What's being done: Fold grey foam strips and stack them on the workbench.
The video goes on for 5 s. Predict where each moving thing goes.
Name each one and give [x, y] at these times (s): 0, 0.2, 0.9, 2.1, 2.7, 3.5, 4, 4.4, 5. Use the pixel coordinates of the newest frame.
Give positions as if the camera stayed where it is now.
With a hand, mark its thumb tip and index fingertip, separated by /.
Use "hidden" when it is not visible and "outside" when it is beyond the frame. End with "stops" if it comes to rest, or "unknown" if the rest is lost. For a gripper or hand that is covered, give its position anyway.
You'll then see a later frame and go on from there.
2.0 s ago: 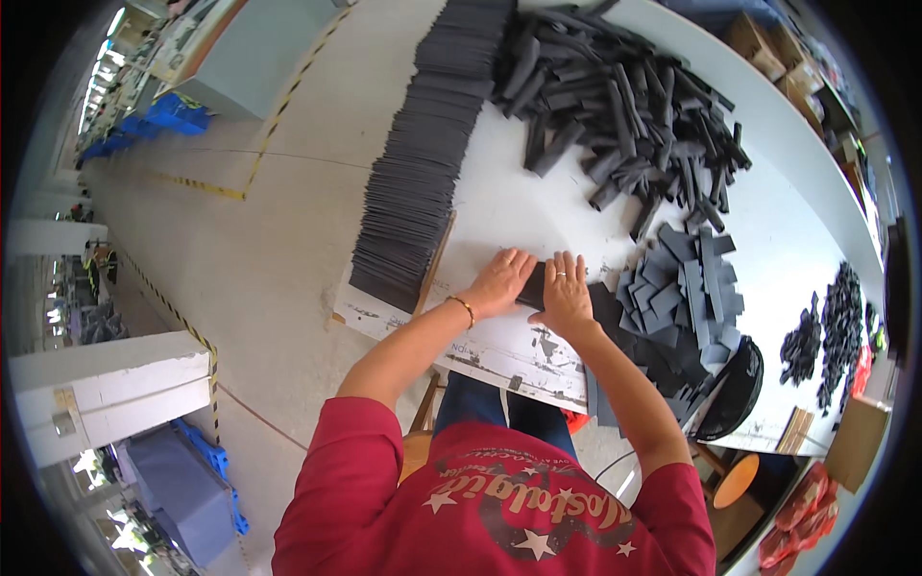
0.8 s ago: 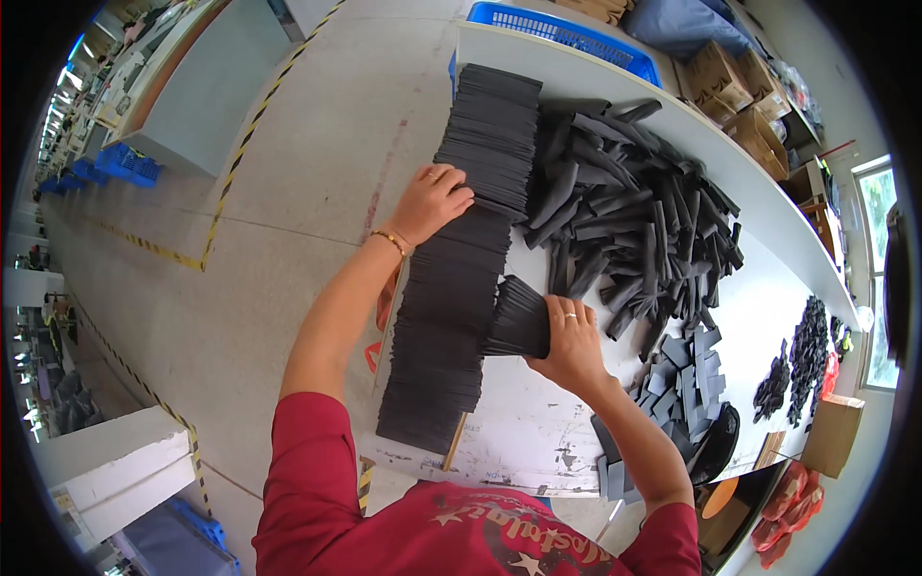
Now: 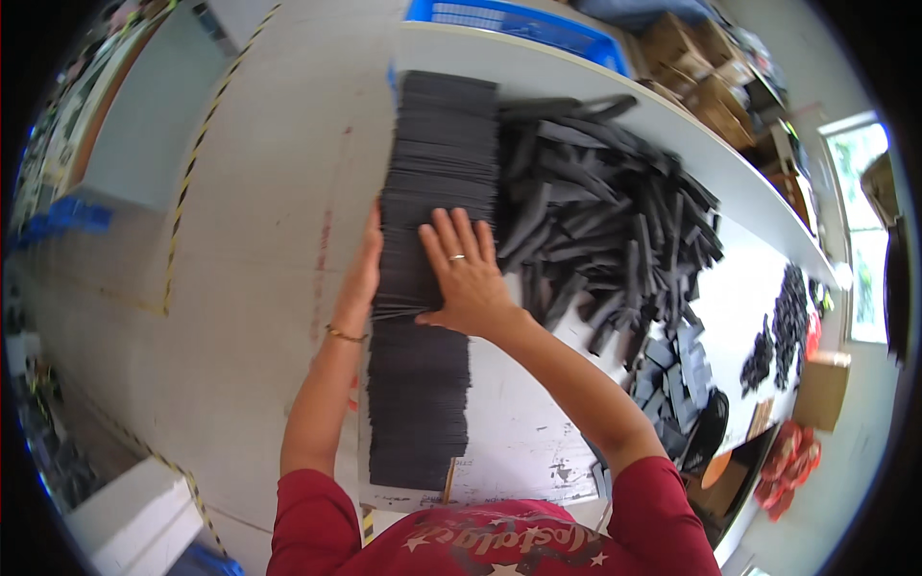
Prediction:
heap of curled grey sleeves: [605, 216] [605, 216] [606, 229] [572, 343] stops
grey fabric sleeve: hidden hidden hidden hidden hidden [622, 309] [587, 466] [563, 484] [574, 467]
left hand: [366, 231]/[374, 205] [367, 224]/[355, 185] [561, 156]/[530, 120] [568, 266]/[581, 226] [580, 173]/[588, 148] [629, 289]/[629, 286] [579, 463]/[582, 463] [561, 488]/[560, 494] [571, 472]/[572, 476]
right hand: [425, 318]/[429, 228] [482, 319]/[497, 235] [725, 221]/[717, 223] [613, 457]/[608, 443] [677, 216]/[693, 210] [670, 332]/[675, 318] [621, 447]/[618, 445] [632, 457]/[633, 455] [683, 365]/[688, 360]

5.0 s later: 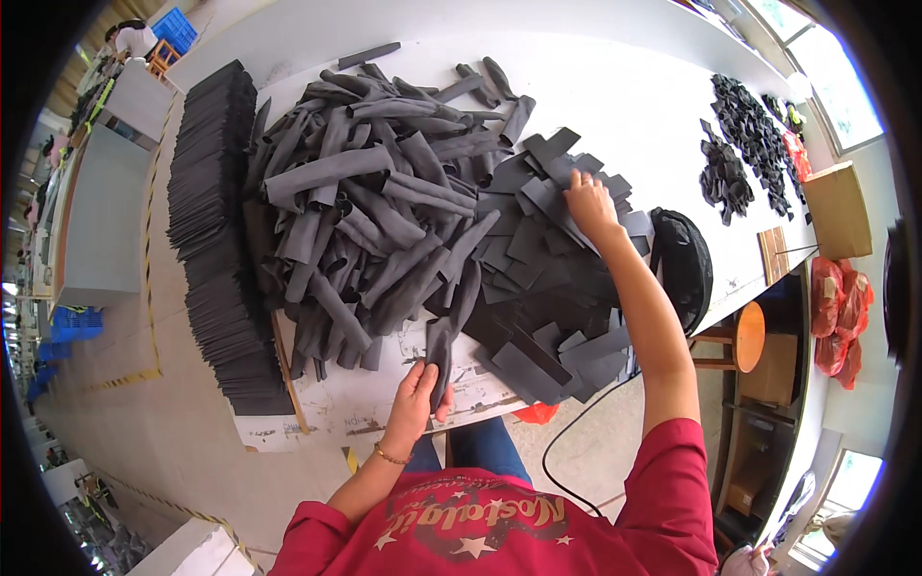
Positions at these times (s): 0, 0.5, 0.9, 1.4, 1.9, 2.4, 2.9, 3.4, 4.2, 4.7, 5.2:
grey fabric sleeve: [438, 360] [405, 357] [372, 409] [384, 480] [357, 446] [383, 439] [386, 452] [359, 466] [365, 461] [357, 466] [356, 462]
flat grey foam strip: [562, 180] [563, 206] [486, 391] [415, 464] [440, 437] [467, 429] [479, 426] [433, 424] hidden hidden hidden
left hand: [430, 366]/[445, 375] [422, 362]/[438, 350] [396, 389]/[406, 370] [385, 434]/[402, 423] [366, 404]/[374, 392] [390, 398]/[392, 385] [401, 397]/[401, 380] [394, 411]/[411, 401] [409, 407]/[429, 396] [367, 405]/[387, 389] [377, 405]/[399, 391]
right hand: [570, 188]/[577, 181] [568, 226]/[572, 215] [459, 417]/[468, 363] [428, 460]/[397, 459] [444, 453]/[436, 424] [452, 433]/[444, 421] [457, 428]/[449, 414] [441, 436]/[442, 426] [440, 435]/[436, 434] [432, 434]/[431, 434] [433, 430]/[431, 430]

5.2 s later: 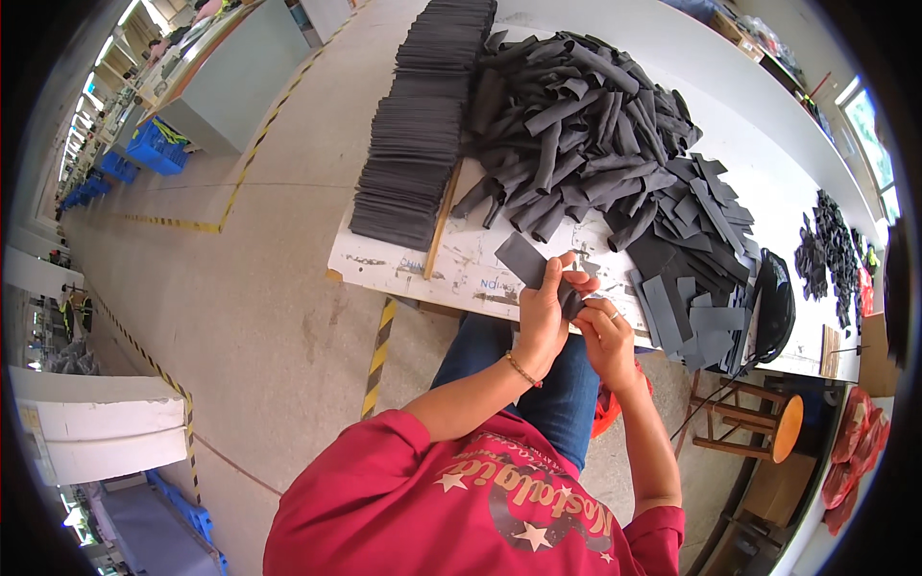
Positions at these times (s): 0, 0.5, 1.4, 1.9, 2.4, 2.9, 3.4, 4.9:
grey fabric sleeve: [539, 274] [537, 277] [575, 278] [591, 290] [585, 298] stops
grey fabric sleeve: hidden hidden hidden [550, 159] [541, 158] [553, 210] [544, 231] [563, 242]
flat grey foam strip: hidden hidden hidden hidden [652, 299] [650, 305] [608, 298] [620, 286]
left hand: [554, 258]/[573, 262] [555, 264]/[575, 266] [547, 258]/[570, 257] [487, 212]/[502, 200] [544, 153]/[537, 160] [545, 208]/[550, 211] [553, 237]/[555, 232] [591, 265]/[586, 234]
right hand: [579, 321]/[582, 315] [580, 319]/[582, 312] [576, 311]/[581, 308] [594, 317]/[603, 320] [646, 322]/[660, 309] [654, 312]/[659, 306] [603, 322]/[623, 305] [610, 304]/[620, 271]

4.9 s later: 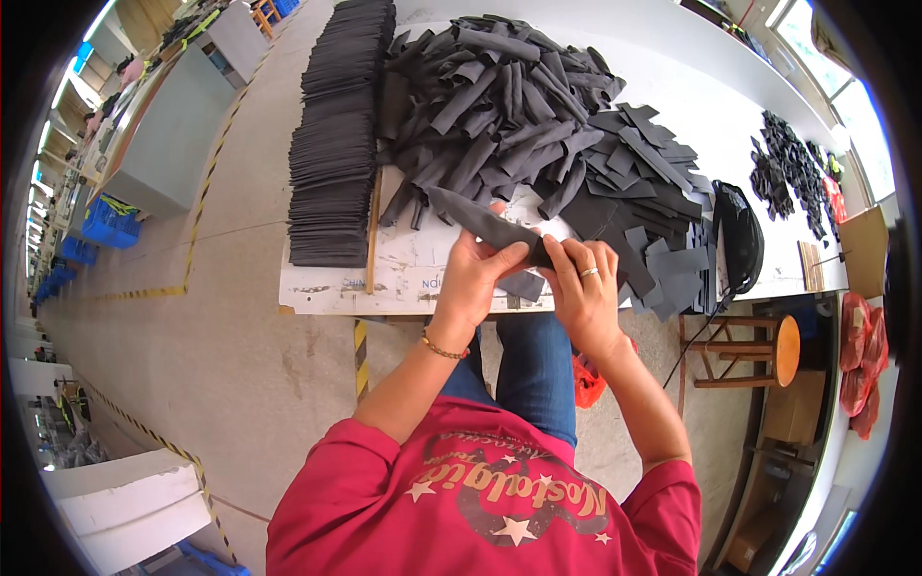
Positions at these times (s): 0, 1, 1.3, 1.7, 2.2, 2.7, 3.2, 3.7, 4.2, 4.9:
grey fabric sleeve: [486, 226] [471, 234] [468, 243] [465, 245] [485, 244] [460, 234] [483, 243] [503, 251] [505, 258] [495, 273]
flat grey foam strip: [555, 256] [537, 264] hidden hidden hidden hidden hidden hidden hidden hidden
left hand: [520, 242]/[511, 213] [478, 216]/[503, 208] [492, 225]/[515, 216] [485, 227]/[511, 215] [479, 218]/[504, 209] [441, 218]/[460, 211] [450, 217]/[467, 210] [460, 232]/[466, 225] [463, 231]/[476, 224] [473, 250]/[468, 245]
right hand: [550, 276]/[549, 241] [538, 287]/[543, 275] [531, 280]/[537, 273] [525, 275]/[532, 270] [532, 255]/[537, 253] [594, 249]/[584, 254] [530, 264]/[536, 254] [562, 251]/[557, 259] [565, 256]/[561, 262] [541, 271]/[547, 279]

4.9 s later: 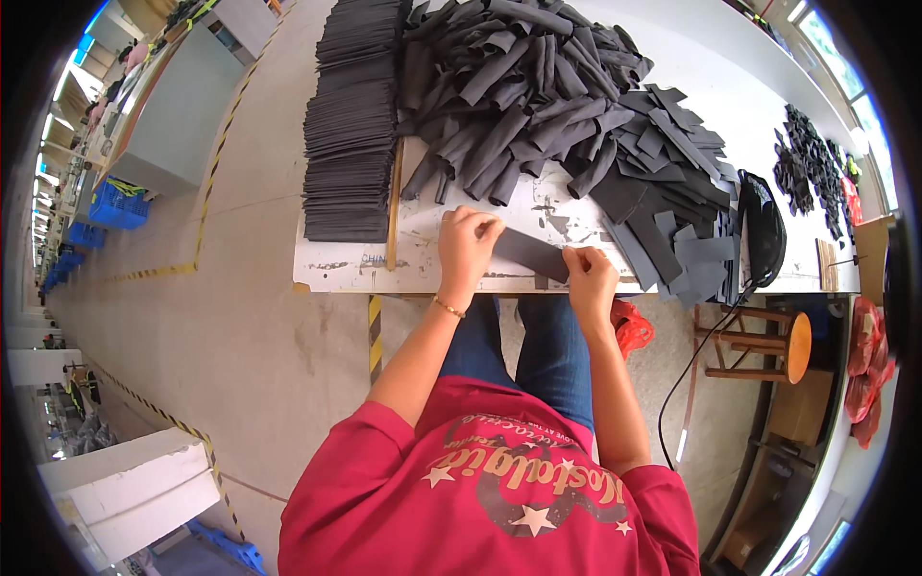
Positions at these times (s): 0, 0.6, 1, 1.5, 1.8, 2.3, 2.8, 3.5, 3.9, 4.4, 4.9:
grey fabric sleeve: hidden hidden [503, 133] [480, 206] [501, 214] [497, 209] [507, 215] [496, 219] [498, 231] [505, 225] [497, 225]
flat grey foam strip: hidden hidden [630, 240] [633, 234] [629, 237] [579, 261] [572, 252] [549, 269] hidden hidden hidden
left hand: [498, 226]/[493, 221] [505, 220]/[497, 213] [497, 131]/[493, 136] [484, 204]/[452, 191] [503, 212]/[502, 202] [500, 202]/[504, 194] [514, 205]/[513, 200] [529, 221]/[553, 219] [532, 225]/[557, 223] [513, 204]/[541, 202] [513, 213]/[539, 209]
right hand: [568, 251]/[573, 259] [578, 253]/[588, 246] [633, 240]/[650, 226] [630, 252]/[633, 244] [637, 222]/[641, 212] [574, 276]/[589, 246] [575, 268]/[579, 241] [541, 278]/[553, 255] [542, 278]/[556, 262] [559, 269]/[567, 263] [548, 266]/[552, 261]

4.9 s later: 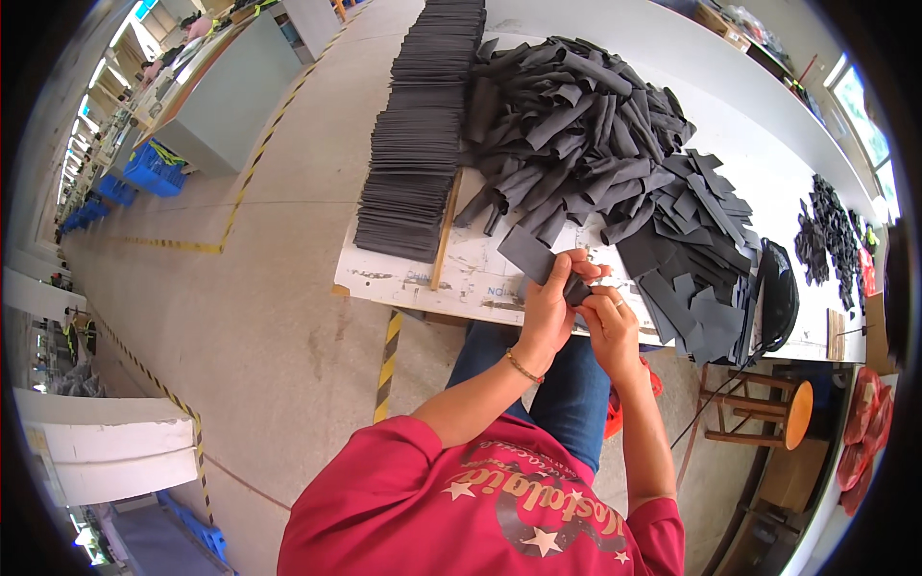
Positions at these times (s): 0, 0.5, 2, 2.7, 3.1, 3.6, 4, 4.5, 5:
grey fabric sleeve: [543, 264] [537, 264] [566, 308] [566, 308] [566, 308] [566, 308] hidden hidden hidden
grey fabric sleeve: hidden hidden [512, 190] [527, 230] [534, 238] [545, 250] [527, 252] [537, 269] [547, 262]
flat grey foam strip: hidden hidden [651, 289] [630, 265] [589, 299] [608, 295] [575, 303] hidden hidden
left hand: [561, 255]/[583, 255] [546, 245]/[572, 244] [509, 178]/[505, 184] [529, 230]/[533, 225] [542, 231]/[549, 233] [559, 248]/[564, 245] [569, 256]/[586, 253] [572, 268]/[591, 268] [560, 248]/[580, 242]
right hand: [583, 308]/[587, 305] [583, 295]/[589, 302] [650, 309]/[657, 300] [623, 283]/[643, 268] [588, 313]/[601, 289] [602, 301]/[607, 287] [570, 313]/[587, 289] [573, 319]/[586, 304] [582, 310]/[590, 307]

